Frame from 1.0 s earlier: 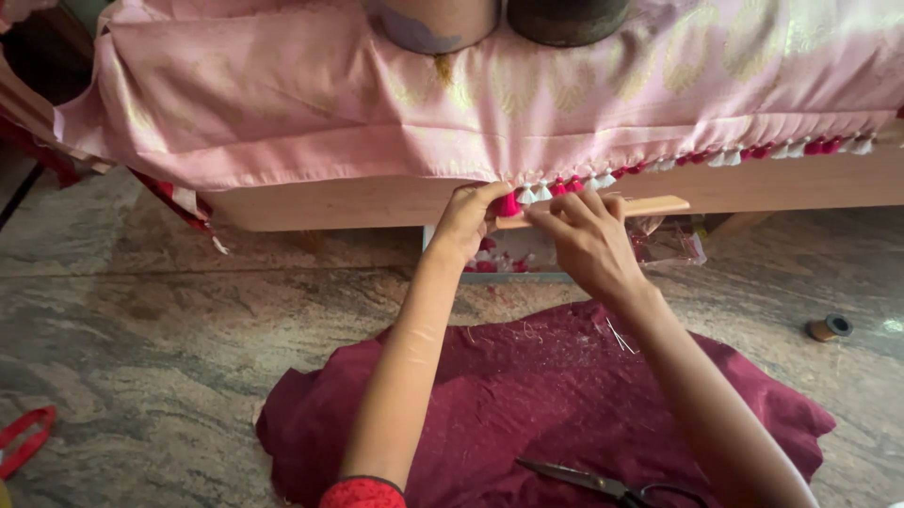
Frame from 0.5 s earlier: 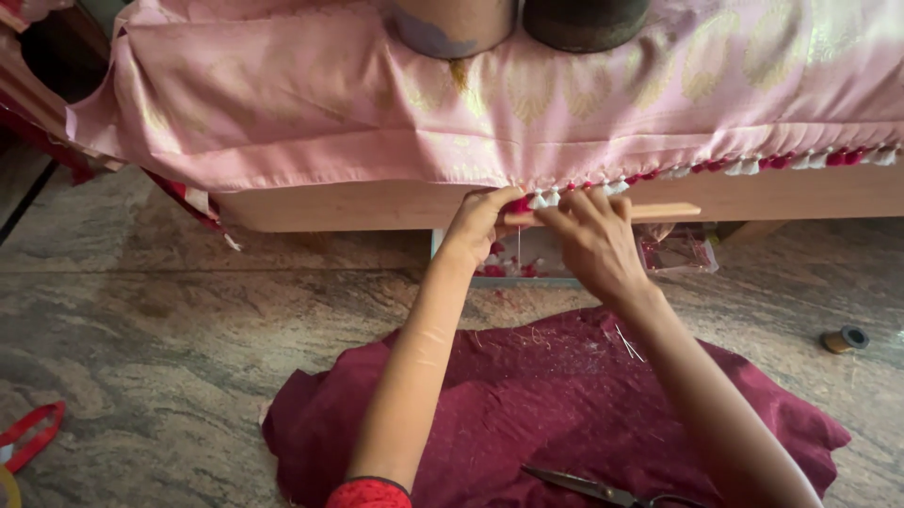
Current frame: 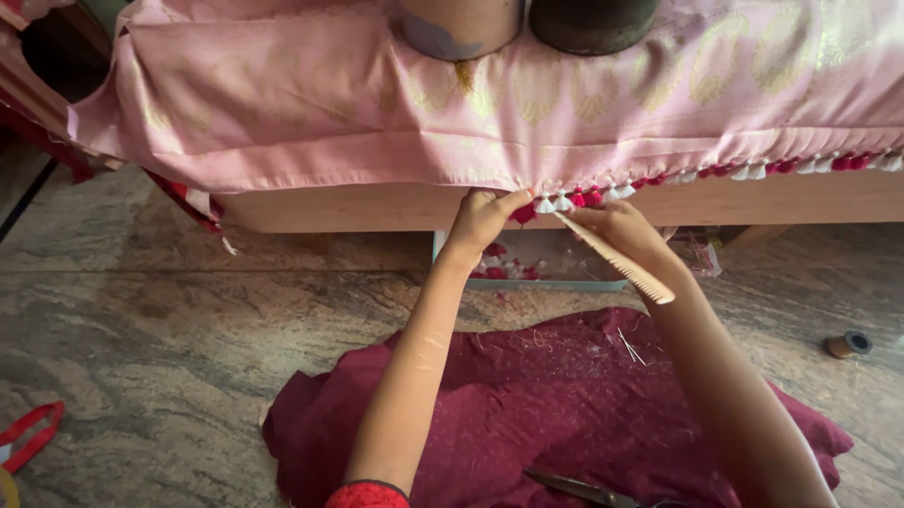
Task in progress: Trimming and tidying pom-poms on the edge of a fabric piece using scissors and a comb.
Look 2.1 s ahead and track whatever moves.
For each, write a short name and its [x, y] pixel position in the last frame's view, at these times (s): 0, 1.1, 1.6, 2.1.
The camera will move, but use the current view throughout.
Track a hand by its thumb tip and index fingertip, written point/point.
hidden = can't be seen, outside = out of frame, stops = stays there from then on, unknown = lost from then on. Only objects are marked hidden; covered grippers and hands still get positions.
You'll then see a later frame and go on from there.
light wooden-coloured comb: [616, 258] [612, 223] [579, 251] [627, 251]
right hand: [571, 215]/[564, 223] [578, 231]/[553, 217] [578, 250]/[572, 235] [575, 219]/[569, 226]

